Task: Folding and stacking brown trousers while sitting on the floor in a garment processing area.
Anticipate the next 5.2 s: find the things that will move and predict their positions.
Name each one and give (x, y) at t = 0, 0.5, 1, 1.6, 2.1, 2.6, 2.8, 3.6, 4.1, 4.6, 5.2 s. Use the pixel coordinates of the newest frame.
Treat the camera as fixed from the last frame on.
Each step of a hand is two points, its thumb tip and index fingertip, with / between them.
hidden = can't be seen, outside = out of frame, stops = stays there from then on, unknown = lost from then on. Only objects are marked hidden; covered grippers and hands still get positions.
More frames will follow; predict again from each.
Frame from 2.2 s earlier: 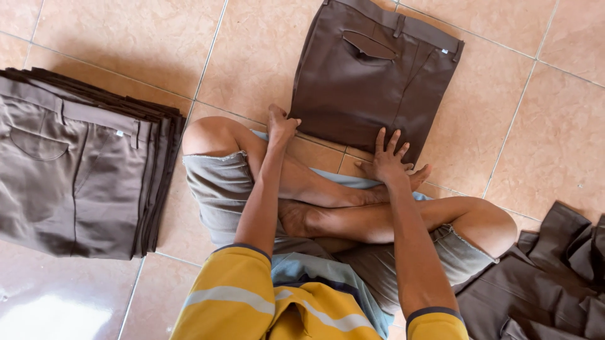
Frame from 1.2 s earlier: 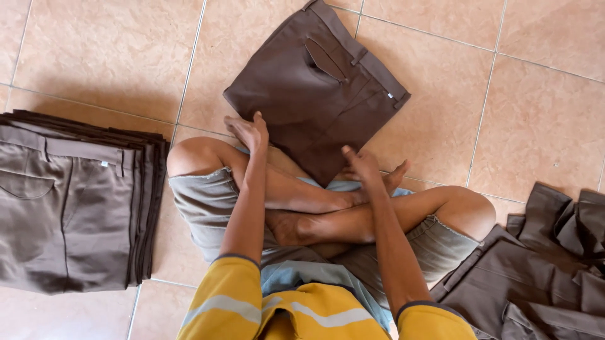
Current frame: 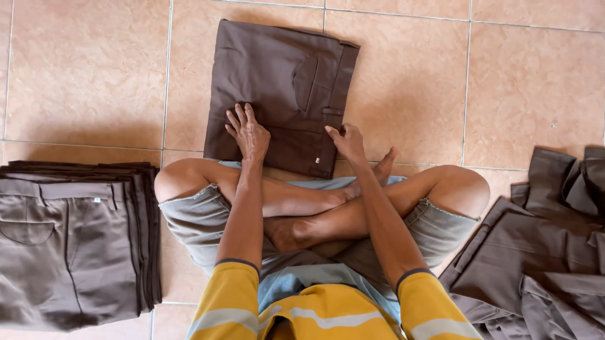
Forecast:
folded brown trousers: (280, 97) (286, 101) (287, 99) (288, 98) (288, 98) (287, 98) (288, 98) (297, 94) (307, 95) stops
left hand: (255, 129)/(247, 104) (318, 110)/(307, 99) (334, 107)/(325, 101) (315, 101)/(311, 92) (312, 97)/(317, 86) (319, 94)/(324, 84) (323, 90)/(318, 84) (306, 96)/(300, 81) (283, 122)/(256, 104) (284, 121)/(257, 99) (281, 121)/(253, 97)
right hand: (329, 127)/(342, 128) (334, 135)/(335, 115) (332, 134)/(335, 116) (333, 135)/(335, 116) (333, 136)/(335, 116) (332, 135)/(334, 117) (332, 134)/(334, 116) (351, 130)/(358, 134) (340, 127)/(361, 109) (354, 119)/(373, 116) (335, 120)/(353, 98)

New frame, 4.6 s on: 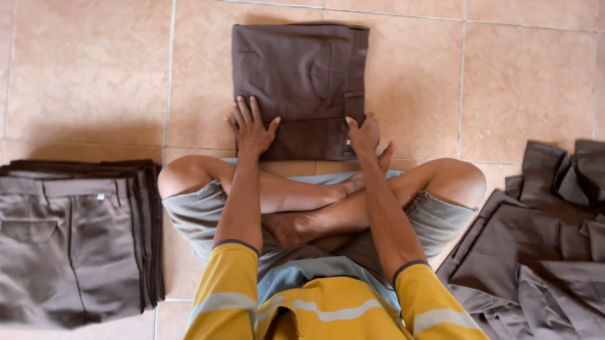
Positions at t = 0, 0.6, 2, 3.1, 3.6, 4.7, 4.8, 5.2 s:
folded brown trousers: (301, 92) (300, 91) (301, 85) (303, 84) (304, 84) (268, 91) (242, 94) (27, 198)
left hand: (279, 120)/(252, 98) (276, 120)/(248, 96) (296, 122)/(263, 93) (256, 108)/(230, 105) (258, 103)/(230, 102) (201, 107)/(185, 103) (160, 119)/(148, 116) outside
right hand: (347, 118)/(366, 115) (329, 118)/(346, 97) (315, 123)/(336, 93) (340, 102)/(368, 103) (344, 100)/(372, 101) (304, 75)/(317, 71) (273, 67)/(284, 63) outside

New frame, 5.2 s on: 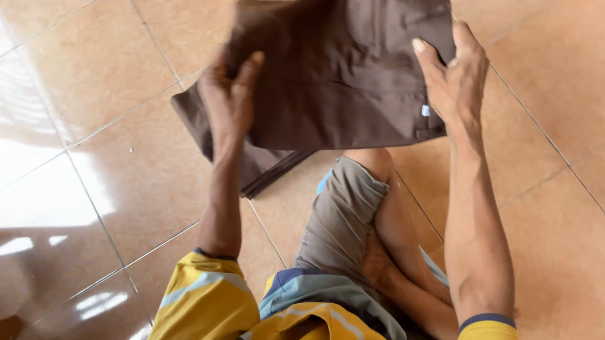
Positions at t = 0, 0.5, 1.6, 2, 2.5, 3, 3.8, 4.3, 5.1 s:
folded brown trousers: (338, 71) (233, 104) (239, 97) (270, 103) stops
left hand: (258, 60)/(254, 41) (194, 151)/(198, 160) (213, 152)/(197, 162) (278, 122)/(244, 108) (533, 209)/(541, 159) outside outside outside outside
right hand: (423, 47)/(437, 37) (285, 90)/(299, 77) (298, 93)/(310, 83) (387, 102)/(419, 89) (583, 279)/outside outside outside outside outside

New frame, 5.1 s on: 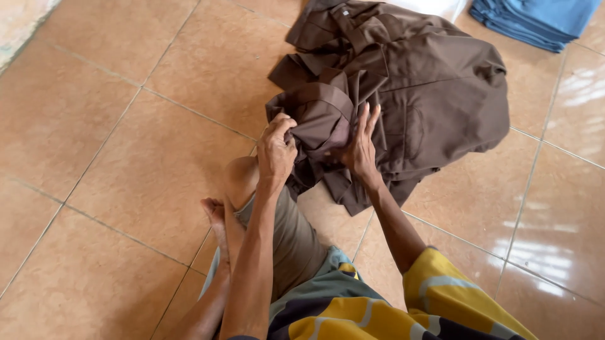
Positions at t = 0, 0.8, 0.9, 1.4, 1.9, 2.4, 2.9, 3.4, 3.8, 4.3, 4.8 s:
brown trousers with red label: (317, 123) (264, 126) (235, 139) (181, 235) (185, 218) (147, 287) (194, 245) (204, 251) (175, 269) (178, 265) (171, 275)
left hand: (292, 138)/(298, 125) (195, 169)/(183, 163) (151, 194)/(130, 194) outside (136, 316)/(120, 334) outside (168, 288)/(141, 305) (214, 284)/(170, 280) outside (176, 293)/(176, 290) (177, 296)/(173, 295)
right hand: (330, 154)/(367, 105) (245, 121)/(241, 113) (209, 125)/(206, 119) (145, 289)/(128, 263) (189, 224)/(177, 201) (215, 301)/(211, 296) (238, 291)/(249, 270) (176, 271)/(174, 260) (173, 248)/(180, 237) (213, 277)/(214, 274) (156, 288)/(151, 271)

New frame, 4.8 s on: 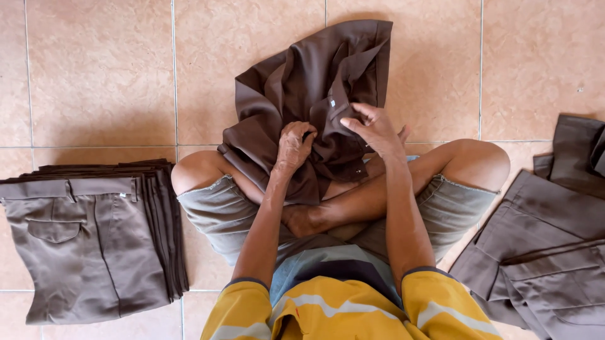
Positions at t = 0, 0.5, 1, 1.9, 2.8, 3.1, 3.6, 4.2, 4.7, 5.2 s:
brown trousers with red label: (307, 109) (304, 103) (301, 105) (298, 100) (316, 99) (311, 109) (295, 115) (264, 81) (295, 71) (305, 86)
left hand: (317, 134)/(317, 130) (342, 144)/(330, 105) (315, 115)/(318, 113) (246, 76)/(247, 68) (272, 66)/(278, 59) (352, 99)/(360, 88) (349, 117)/(350, 95) (206, 62)/(204, 67) (201, 107)/(193, 111) (191, 111)/(179, 114)
right hand: (347, 123)/(352, 106) (345, 132)/(350, 128) (349, 123)/(342, 108) (356, 128)/(362, 136) (376, 127)/(374, 119) (368, 126)/(380, 119) (357, 99)/(370, 85) (328, 132)/(327, 102) (363, 123)/(352, 110) (408, 89)/(412, 84)

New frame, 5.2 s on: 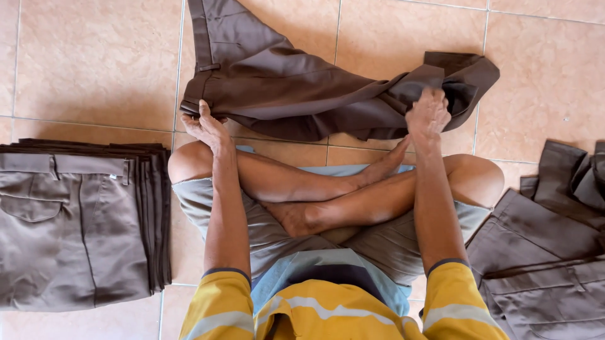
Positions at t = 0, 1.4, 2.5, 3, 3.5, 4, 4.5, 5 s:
brown trousers with red label: (317, 90) (318, 100) (354, 104) (354, 17) (333, 60) (323, 63) (278, 81) (282, 80)
left hand: (198, 102)/(185, 104) (188, 100)/(181, 104) (178, 42)/(177, 46) (155, 10)/(146, 10) (297, 93)/(284, 77) (320, 63)/(333, 51) (227, 52)/(236, 31) (202, 56)/(207, 36)
right hand: (416, 104)/(420, 99) (370, 137)/(366, 128) (446, 128)/(437, 108) (489, 87)/(486, 67) (398, 94)/(395, 103) (360, 114)/(364, 107) (342, 133)/(347, 130) (375, 111)/(376, 108)

